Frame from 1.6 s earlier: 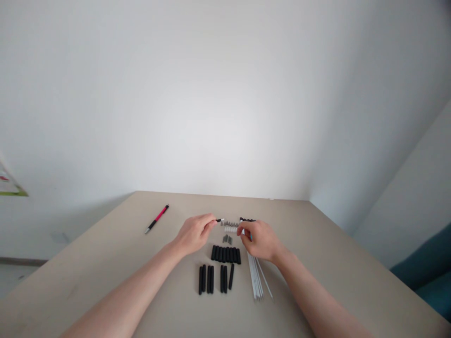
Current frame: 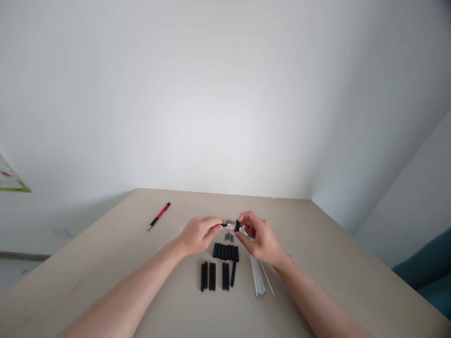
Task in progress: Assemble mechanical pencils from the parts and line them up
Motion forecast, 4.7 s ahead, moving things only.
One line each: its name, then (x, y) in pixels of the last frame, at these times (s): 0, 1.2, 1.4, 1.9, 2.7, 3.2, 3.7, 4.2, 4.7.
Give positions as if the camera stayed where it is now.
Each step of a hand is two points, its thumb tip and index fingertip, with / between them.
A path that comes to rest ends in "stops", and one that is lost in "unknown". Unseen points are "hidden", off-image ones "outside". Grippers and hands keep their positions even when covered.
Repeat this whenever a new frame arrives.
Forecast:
black rubber grip sleeve: (237, 226) (234, 226) (236, 227) (234, 228) (237, 224) (237, 223) (232, 223) (227, 229) (226, 228)
left hand: (221, 227)/(222, 231) (219, 224)/(220, 227) (219, 224)/(221, 226) (221, 229)/(224, 228) (219, 226)/(221, 227) (219, 226)/(221, 227) (220, 226)/(226, 223) (223, 230)/(230, 222) (223, 231)/(226, 228)
right hand: (239, 234)/(239, 222) (236, 235)/(233, 221) (238, 234)/(233, 222) (237, 232)/(230, 226) (241, 221)/(240, 220) (243, 225)/(241, 224) (240, 227)/(237, 225) (234, 229)/(231, 229) (236, 229)/(231, 226)

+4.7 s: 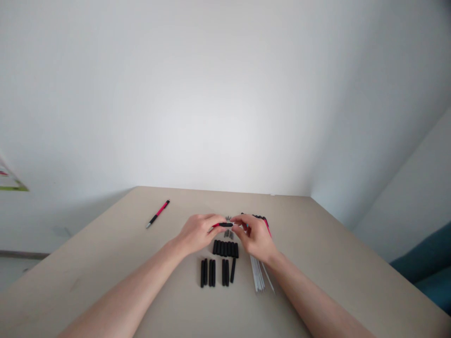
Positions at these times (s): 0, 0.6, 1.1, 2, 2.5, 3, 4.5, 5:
silver cone tip: hidden hidden hidden hidden hidden (240, 213) (231, 225) (233, 226)
left hand: (223, 227)/(226, 225) (219, 223)/(222, 224) (217, 220)/(218, 224) (218, 220)/(218, 225) (218, 220)/(218, 225) (219, 223)/(219, 227) (218, 225)/(221, 226) (221, 226)/(223, 229)
right hand: (236, 226)/(231, 223) (244, 225)/(239, 222) (247, 222)/(240, 221) (243, 221)/(238, 224) (244, 224)/(238, 222) (243, 217)/(238, 216) (232, 223)/(235, 235) (233, 223)/(237, 238)

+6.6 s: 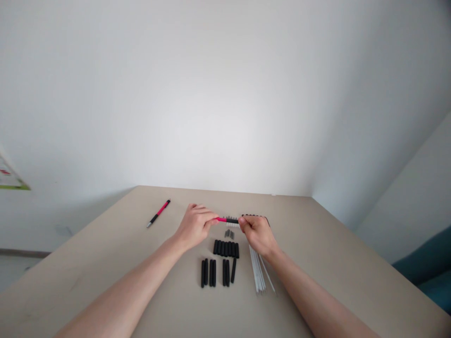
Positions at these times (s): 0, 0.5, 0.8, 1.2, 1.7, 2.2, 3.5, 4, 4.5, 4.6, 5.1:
pink and black pencil: (223, 220) (226, 216) (224, 214) (223, 216) (217, 226) (221, 235) (204, 212) (179, 205) (176, 206) stops
black rubber grip sleeve: (233, 221) (237, 217) (235, 217) (234, 220) (220, 240) (224, 255) (200, 224) hidden hidden hidden hidden
silver cone tip: hidden hidden hidden hidden (224, 251) (226, 266) (198, 232) hidden hidden hidden hidden
left hand: (218, 220)/(219, 224) (214, 210)/(211, 217) (212, 208)/(210, 212) (210, 207)/(209, 210) (213, 205)/(206, 201) (220, 212)/(213, 209) (207, 208)/(209, 207) (178, 208)/(176, 208) (174, 208)/(171, 210) (173, 207)/(170, 209) (166, 210)/(166, 210)
right hand: (240, 218)/(248, 234) (246, 214)/(250, 230) (241, 217)/(245, 230) (240, 218)/(250, 235) (230, 229)/(227, 247) (219, 245)/(229, 258) (226, 232)/(227, 245) stops

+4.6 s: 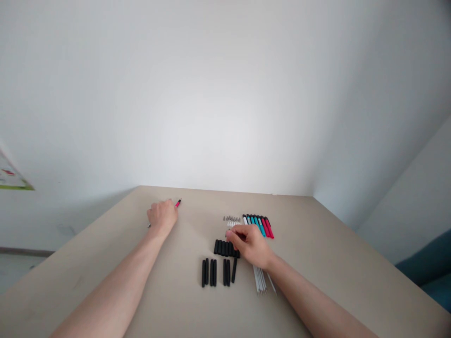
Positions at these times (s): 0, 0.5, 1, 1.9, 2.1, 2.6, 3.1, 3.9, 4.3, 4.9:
pink and black pencil: (176, 206) (173, 206) (171, 206) (167, 214) stops
pink pencil barrel: (270, 227) (270, 227) (270, 227) hidden hidden hidden (270, 220) (228, 225) (219, 216) (221, 223)
left hand: (174, 207)/(171, 209) (167, 209)/(167, 209) (166, 208)/(160, 205) (165, 210)/(165, 209) (165, 210)/(165, 209) (166, 210)/(165, 209) (166, 210)/(166, 209) (229, 230)/(228, 232) (209, 218)/(216, 218) (212, 222)/(217, 224)
right hand: (228, 232)/(230, 246) (228, 232)/(229, 246) (229, 233)/(230, 246) (249, 212)/(248, 223) (261, 206)/(257, 215) (272, 218)/(271, 212) (271, 221)/(269, 218) (231, 228)/(228, 224) (244, 219)/(240, 219) (249, 227)/(245, 229)

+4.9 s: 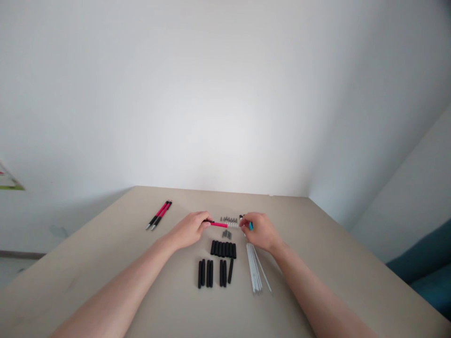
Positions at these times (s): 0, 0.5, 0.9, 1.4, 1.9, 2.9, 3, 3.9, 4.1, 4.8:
pink pencil barrel: (217, 223) (215, 224) (209, 210) (207, 210) (213, 217) (219, 224) (219, 225) (212, 216) (213, 220) (213, 223)
small white plastic insert: (237, 224) (237, 224) (232, 229) (231, 231) (233, 232) (229, 222) (230, 223) hidden hidden hidden
thin white refill tube: (263, 271) (263, 271) (263, 271) (263, 271) (263, 271) (263, 271) (263, 271) (263, 271) (263, 271) (270, 263)
left hand: (208, 223)/(213, 225) (205, 223)/(214, 224) (209, 216)/(211, 213) (212, 213)/(209, 214) (211, 223)/(211, 227) (213, 226)/(219, 228) (213, 227)/(221, 227) (212, 223)/(213, 226) (211, 225)/(213, 228) (210, 223)/(218, 227)
right hand: (245, 228)/(241, 229) (245, 230)/(243, 232) (231, 234)/(230, 232) (231, 235)/(232, 235) (234, 234)/(236, 236) (230, 223)/(230, 225) (229, 224)/(230, 226) (239, 231)/(236, 233) (245, 234)/(243, 235) (264, 250)/(262, 254)

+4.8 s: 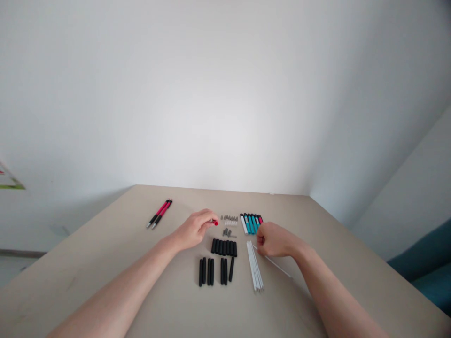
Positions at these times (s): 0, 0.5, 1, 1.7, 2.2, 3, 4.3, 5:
pink pencil barrel: (214, 222) (219, 227) (223, 229) (217, 221) (214, 223) hidden hidden hidden
thin white refill tube: (273, 262) (235, 228) (241, 229) (232, 218) (225, 221) (222, 228) (225, 224) (221, 224)
small metal spring: (234, 236) (234, 236) (234, 236) (234, 236) (234, 233) (234, 228) (231, 224) hidden
left hand: (211, 222)/(219, 226) (214, 226)/(222, 228) (217, 229)/(226, 231) (213, 223)/(220, 224) (217, 222)/(216, 230) (214, 227)/(210, 237) (219, 227)/(218, 233) (217, 224)/(217, 230)
right hand: (265, 249)/(263, 252) (243, 230)/(241, 233) (231, 230)/(230, 225) (240, 218)/(237, 221) (235, 226)/(232, 224) (239, 227)/(238, 230) (236, 226)/(234, 225) (241, 268)/(231, 270)

